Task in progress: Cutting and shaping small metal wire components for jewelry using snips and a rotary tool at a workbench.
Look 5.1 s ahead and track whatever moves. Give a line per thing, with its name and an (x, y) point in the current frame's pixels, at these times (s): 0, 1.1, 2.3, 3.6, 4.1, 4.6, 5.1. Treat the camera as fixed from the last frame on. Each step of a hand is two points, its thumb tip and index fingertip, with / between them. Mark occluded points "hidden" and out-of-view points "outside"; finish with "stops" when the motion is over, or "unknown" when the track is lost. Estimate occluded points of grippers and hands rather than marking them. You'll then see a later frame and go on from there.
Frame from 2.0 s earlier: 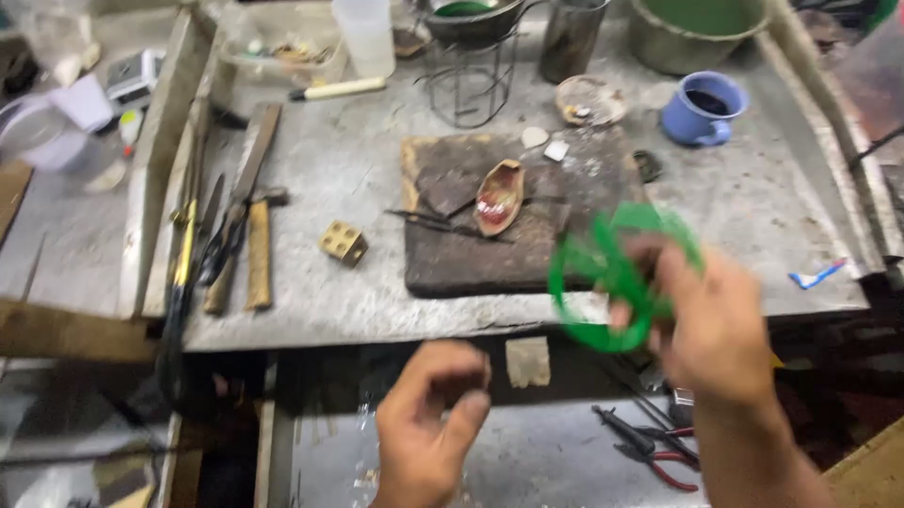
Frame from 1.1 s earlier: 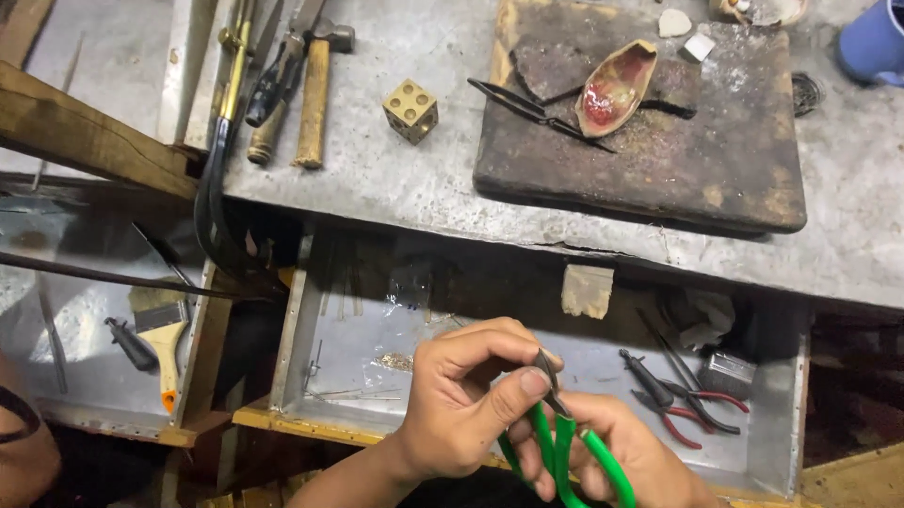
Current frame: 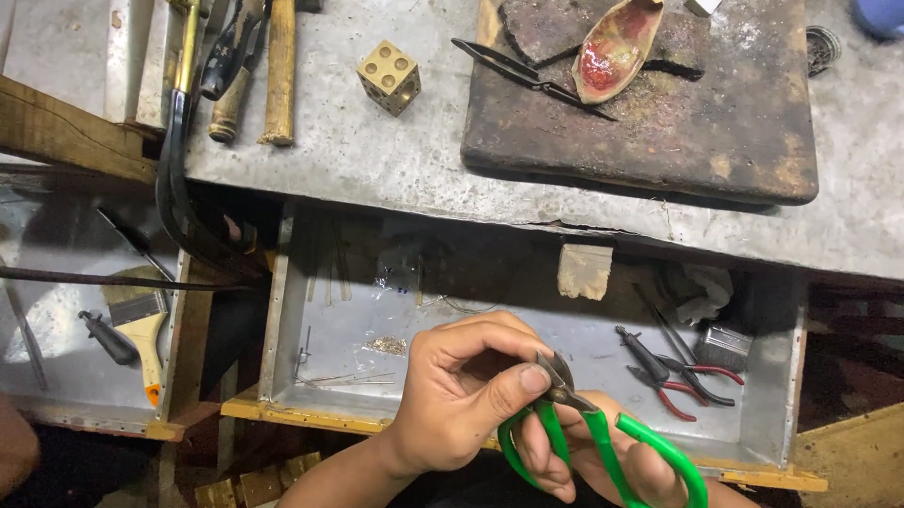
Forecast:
green-handled metal snips: (582, 426) (586, 416) (539, 364) stops
left hand: (542, 371)/(546, 363) (546, 360)/(546, 348) (538, 351)/(520, 381) (535, 327)/(527, 371) (515, 315)/(538, 363) stops
right hand: (641, 446)/(537, 466) (613, 415)/(573, 465) (550, 383)/(553, 382) (555, 371)/(558, 377) (555, 371)/(553, 379) (555, 371)/(549, 375) (556, 372)/(555, 380)

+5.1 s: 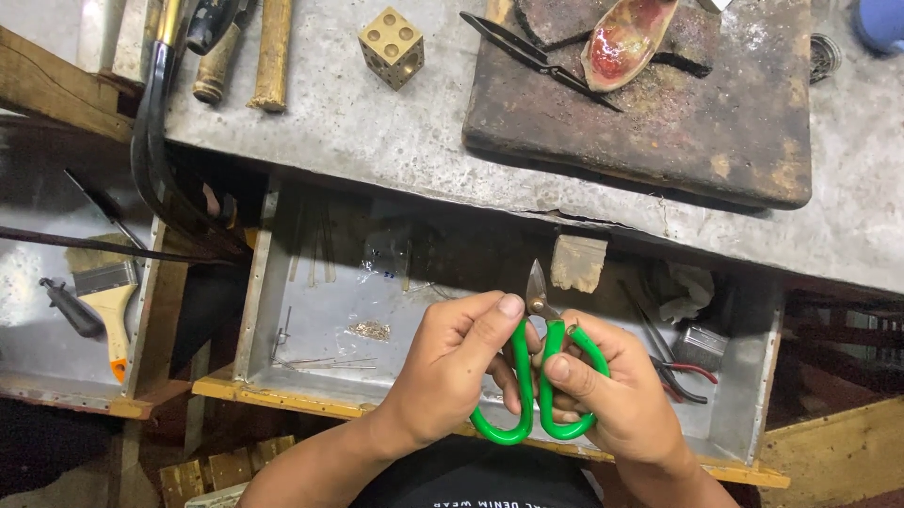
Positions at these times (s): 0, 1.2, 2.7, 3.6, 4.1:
green-handled metal snips: (537, 351) (537, 357) (537, 372) stops
left hand: (518, 301)/(537, 351) (541, 332)/(511, 369) (537, 349)/(510, 382) (542, 351)/(502, 385) (526, 342)/(527, 388)
right hand: (551, 362)/(547, 370) (548, 366)/(553, 373) (546, 387)/(567, 397) stops

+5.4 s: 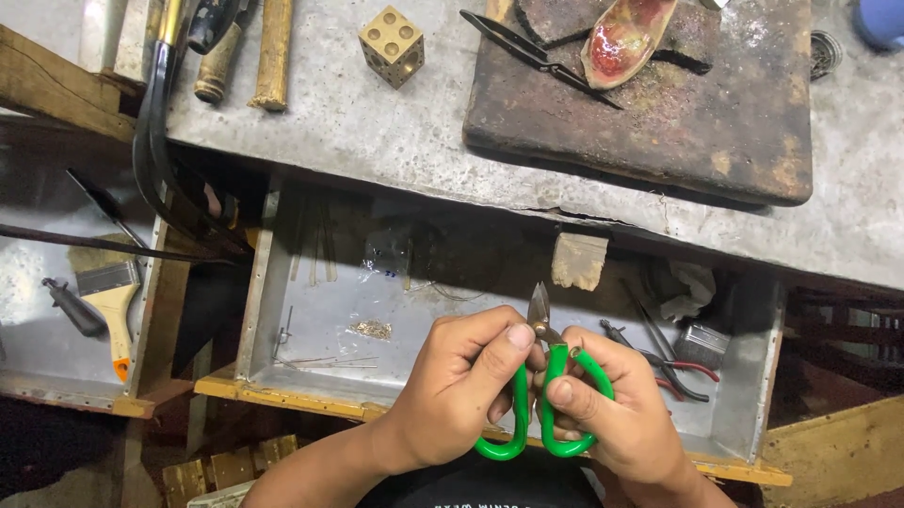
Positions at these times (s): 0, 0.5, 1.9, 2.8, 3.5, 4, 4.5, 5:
green-handled metal snips: (538, 371) (536, 367) (540, 358) (560, 351) (546, 352) (546, 365) (543, 363) (554, 382)
left hand: (525, 332)/(532, 373) (500, 317)/(538, 367) (380, 358)/(425, 415) (607, 455)/(505, 353) (566, 499)/(596, 491) (542, 326)/(527, 357) (528, 335)/(542, 357) (548, 368)/(530, 398)
right hand: (551, 383)/(568, 395) (556, 382)/(546, 383) (557, 372)/(568, 384) (554, 370)/(571, 382) (556, 365)/(571, 384) (563, 374)/(571, 390) (585, 369)/(569, 374) (561, 402)/(557, 418)

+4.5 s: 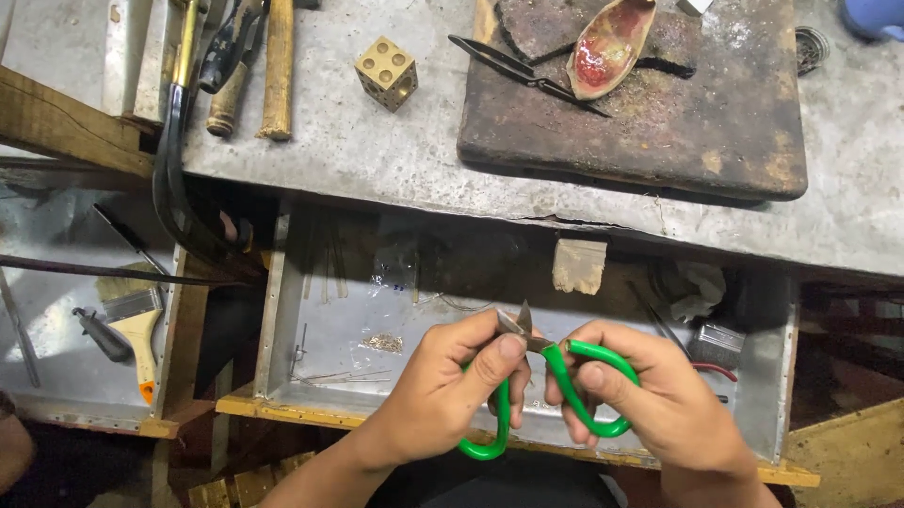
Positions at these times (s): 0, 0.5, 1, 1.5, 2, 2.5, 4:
green-handled metal snips: (537, 370) (547, 387) (543, 385) (544, 376) (545, 370) (544, 370) (515, 310)
left hand: (517, 343)/(535, 364) (537, 374)/(524, 404) (526, 361)/(518, 418) (511, 332)/(564, 400) (528, 343)/(535, 389) (540, 346)/(529, 379) (505, 282)/(503, 272)
right hand: (578, 374)/(565, 379) (556, 407)/(555, 424) (574, 404)/(552, 427) (580, 372)/(570, 408) (575, 369)/(554, 398) (558, 377)/(546, 386) (554, 381)/(545, 336)

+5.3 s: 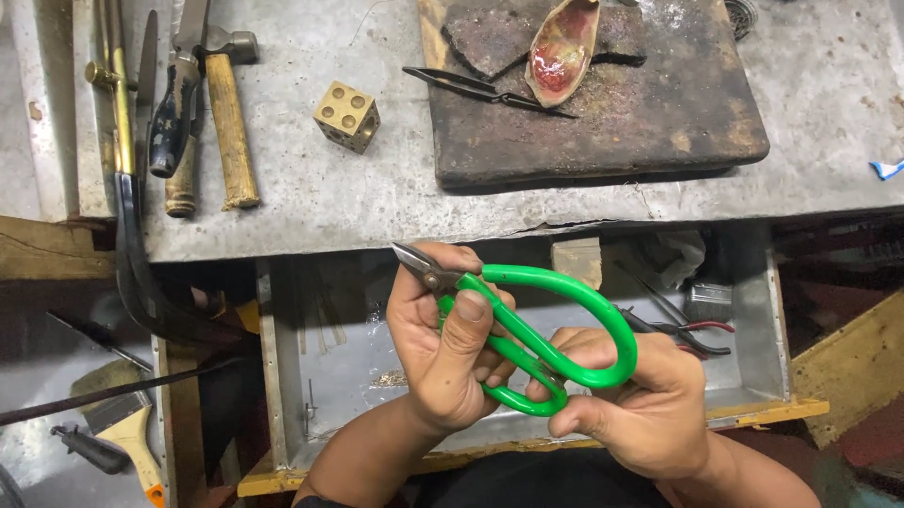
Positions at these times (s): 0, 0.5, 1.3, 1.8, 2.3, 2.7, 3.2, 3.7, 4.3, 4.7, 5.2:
green-handled metal snips: (511, 322) (529, 310) (522, 315) (521, 319) (524, 312) (545, 301) (541, 309) (536, 313) (531, 321) stops
left hand: (474, 294)/(472, 275) (518, 273)/(517, 259) (421, 269)/(517, 267) (418, 283)/(516, 268) (452, 278)/(519, 267) (472, 278)/(530, 265) (468, 293)/(530, 267) (463, 291)/(526, 271) (457, 295)/(524, 278) (456, 291)/(527, 279) (456, 284)/(525, 281)
right hand: (550, 426)/(554, 379) (656, 336)/(524, 335) (645, 323)/(522, 345) (642, 319)/(534, 345) (628, 311)/(554, 327) (662, 283)/(606, 314) (650, 289)/(599, 315) (639, 301)/(589, 322) (629, 319)/(585, 335) (635, 328)/(586, 344) (629, 336)/(584, 345)

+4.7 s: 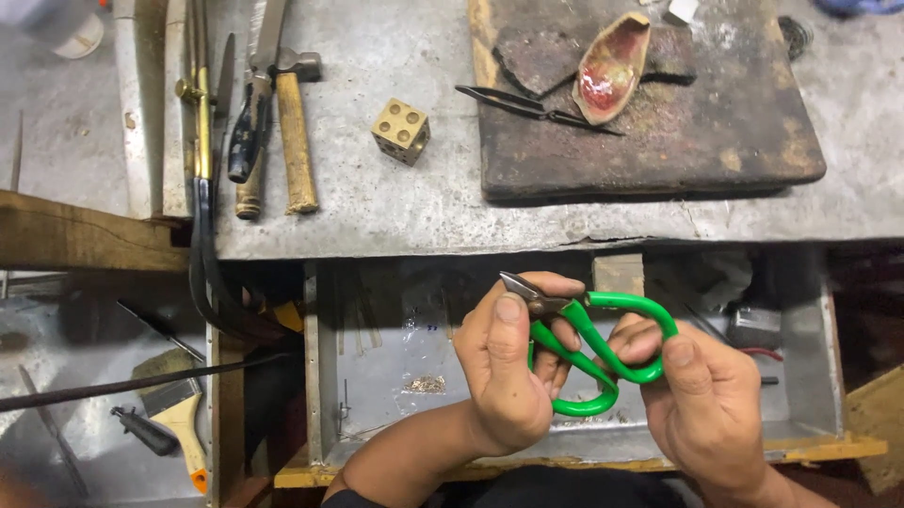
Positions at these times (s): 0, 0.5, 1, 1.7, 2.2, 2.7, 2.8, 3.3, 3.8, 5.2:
green-handled metal snips: (579, 336) (576, 332) (581, 335) (573, 329) (573, 331) (580, 339) (583, 339) (583, 340) (582, 343) (588, 374)
left hand: (505, 298)/(573, 290) (506, 291)/(572, 291) (508, 297)/(576, 293) (497, 294)/(565, 292) (500, 294)/(569, 293) (513, 301)/(580, 302) (515, 302)/(582, 302) (520, 301)/(585, 301) (519, 302)/(586, 306) (519, 301)/(596, 323)
right hand: (682, 345)/(628, 358) (675, 352)/(626, 359) (686, 344)/(636, 359) (672, 344)/(622, 353) (662, 348)/(616, 359) (676, 351)/(624, 363) (679, 350)/(624, 363) (677, 353)/(625, 364) (673, 353)/(623, 368) (718, 478)/(638, 418)

